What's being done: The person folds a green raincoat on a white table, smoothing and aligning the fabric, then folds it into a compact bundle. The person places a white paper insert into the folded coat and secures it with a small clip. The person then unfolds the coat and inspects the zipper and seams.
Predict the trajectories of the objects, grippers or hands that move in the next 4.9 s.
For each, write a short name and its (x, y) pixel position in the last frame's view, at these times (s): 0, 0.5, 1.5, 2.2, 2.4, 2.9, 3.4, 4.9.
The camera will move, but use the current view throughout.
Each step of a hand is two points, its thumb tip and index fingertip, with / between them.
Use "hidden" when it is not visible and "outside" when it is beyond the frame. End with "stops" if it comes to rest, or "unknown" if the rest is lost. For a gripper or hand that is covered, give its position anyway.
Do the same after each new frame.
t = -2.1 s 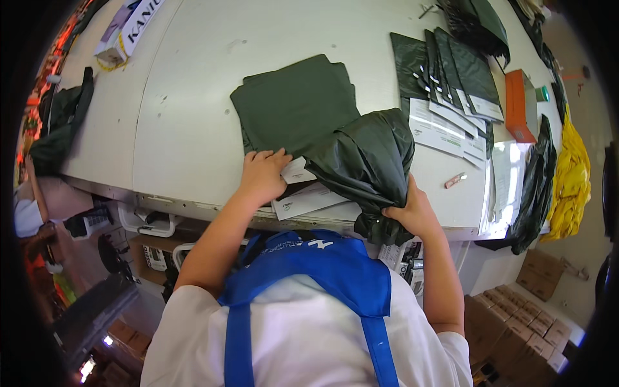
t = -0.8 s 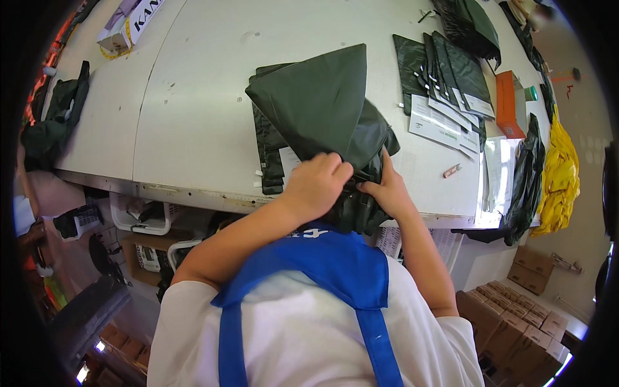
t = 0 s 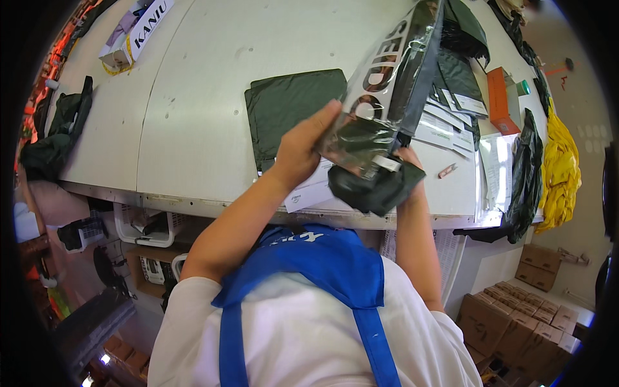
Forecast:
folded green raincoat: (375, 179) (394, 163) (348, 191) (348, 185) hidden hidden hidden (341, 146)
green pouch with clear printed front: (392, 87) (401, 109) (347, 133) (341, 126) (338, 125) (345, 132) (331, 137) (380, 152)
left hand: (333, 140)/(338, 108) (337, 173)/(350, 146) (322, 189)/(319, 145) (319, 179)/(304, 137) (349, 168)/(365, 154) (359, 179)/(366, 171) (376, 181)/(374, 179) (309, 114)/(323, 121)
right hand: (393, 154)/(387, 137) (415, 137)/(402, 133) (355, 152)/(361, 132) (340, 141)/(350, 117) unknown

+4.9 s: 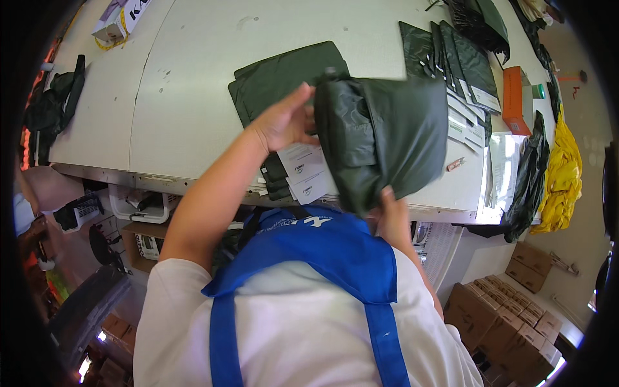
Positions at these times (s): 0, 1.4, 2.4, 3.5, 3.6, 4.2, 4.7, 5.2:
folded green raincoat: (350, 131) (352, 167) (355, 179) (358, 132) (357, 131) hidden hidden hidden
green pouch with clear printed front: (392, 140) (373, 180) (371, 184) (382, 144) (381, 144) (380, 148) stops
left hand: (317, 94)/(331, 101) (347, 158)/(348, 160) (355, 128)/(350, 129) (333, 158)/(325, 158) (332, 158)/(324, 159) (331, 141)/(331, 124) (358, 140)/(355, 131) (353, 144)/(352, 139)
right hand: (379, 191)/(376, 184) (374, 132)/(372, 127) (368, 134)/(384, 119) (343, 177)/(339, 157) (341, 177)/(338, 154) (347, 156)/(353, 115) (343, 153)/(345, 126) (349, 181)/(352, 176)

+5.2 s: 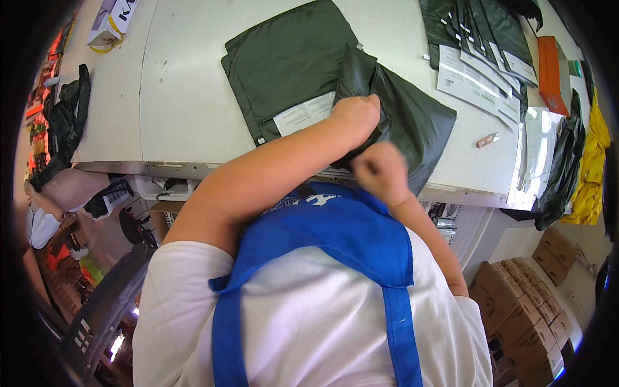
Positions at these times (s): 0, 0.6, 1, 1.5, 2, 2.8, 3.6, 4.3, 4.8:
green pouch with clear printed front: (399, 121) (397, 128) (393, 130) (383, 118) (387, 122) (478, 239) hidden hidden hidden
green hooded raincoat: hidden hidden hidden hidden hidden hidden (219, 251) (242, 262) (93, 258)
left hand: (367, 115)/(366, 109) (358, 108)/(359, 102) (346, 114)/(345, 103) (335, 153)/(328, 150) (336, 111)/(330, 100) (334, 139)/(332, 105) (263, 221)/(244, 226) (301, 268)/(297, 255) (142, 251)/(149, 237)
right hand: (361, 159)/(363, 153) (335, 171)/(335, 167) (345, 143)/(348, 139) (357, 108)/(362, 104) (360, 108)/(384, 96) (490, 269)/(488, 273) (429, 53)/(444, 32) (226, 252)/(225, 240) unknown

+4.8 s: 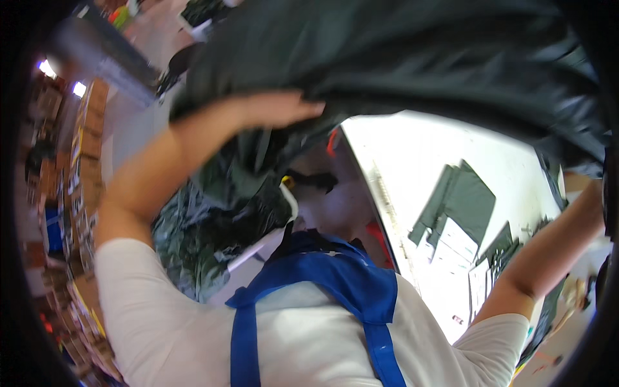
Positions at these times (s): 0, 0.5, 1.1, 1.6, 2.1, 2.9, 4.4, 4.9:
green hooded raincoat: (387, 63) (596, 187) (469, 163) (468, 153) (478, 152) (465, 171) (464, 188) (454, 188)

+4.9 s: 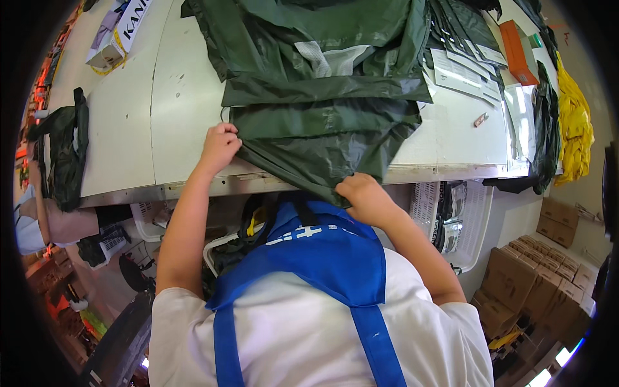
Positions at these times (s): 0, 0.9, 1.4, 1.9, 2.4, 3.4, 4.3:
green hooded raincoat: (324, 58) (321, 55) (324, 58) (322, 53) (318, 55) (314, 35) (315, 33)
left hand: (237, 141)/(231, 145) (322, 156)/(330, 127) (341, 151)/(349, 118) (318, 99)/(319, 70) (329, 145)/(338, 121) (322, 124)/(319, 118) (326, 98)/(326, 92)
right hand: (350, 202)/(342, 189) (346, 66)/(349, 60) (398, 136)/(403, 128) (347, 145)/(335, 118) (364, 171)/(345, 156) (336, 129)/(343, 120) (347, 99)/(353, 84)

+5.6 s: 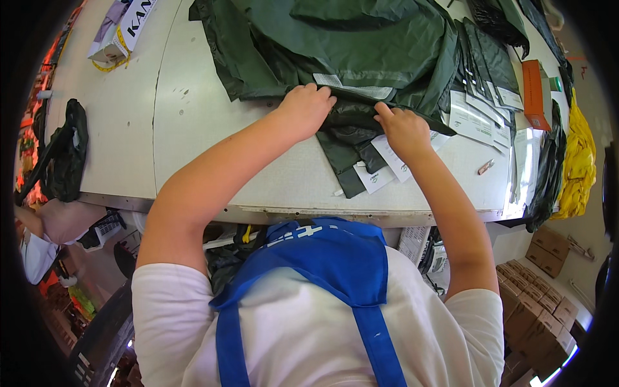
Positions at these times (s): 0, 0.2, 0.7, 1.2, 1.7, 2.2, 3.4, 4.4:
green hooded raincoat: (334, 53) (333, 54) (335, 56) (331, 67) (336, 70) (338, 69) (375, 74) (373, 76)
small thread snips: (486, 166) (486, 166) (486, 166) (486, 166) (486, 166) (486, 166) (495, 150) (446, 154)
left hand: (315, 116)/(334, 98) (315, 118)/(324, 107) (309, 122)/(316, 112) (346, 130)/(348, 124) (377, 142)/(373, 138) (336, 126)/(331, 125) (378, 141)/(380, 135) (371, 159)/(399, 153)
right hand: (377, 120)/(386, 114) (378, 127)/(387, 116) (377, 128)/(381, 120) (370, 131)/(378, 125) (397, 147)/(393, 141) (414, 150)/(417, 145) (485, 155)/(482, 150) (438, 165)/(443, 147)

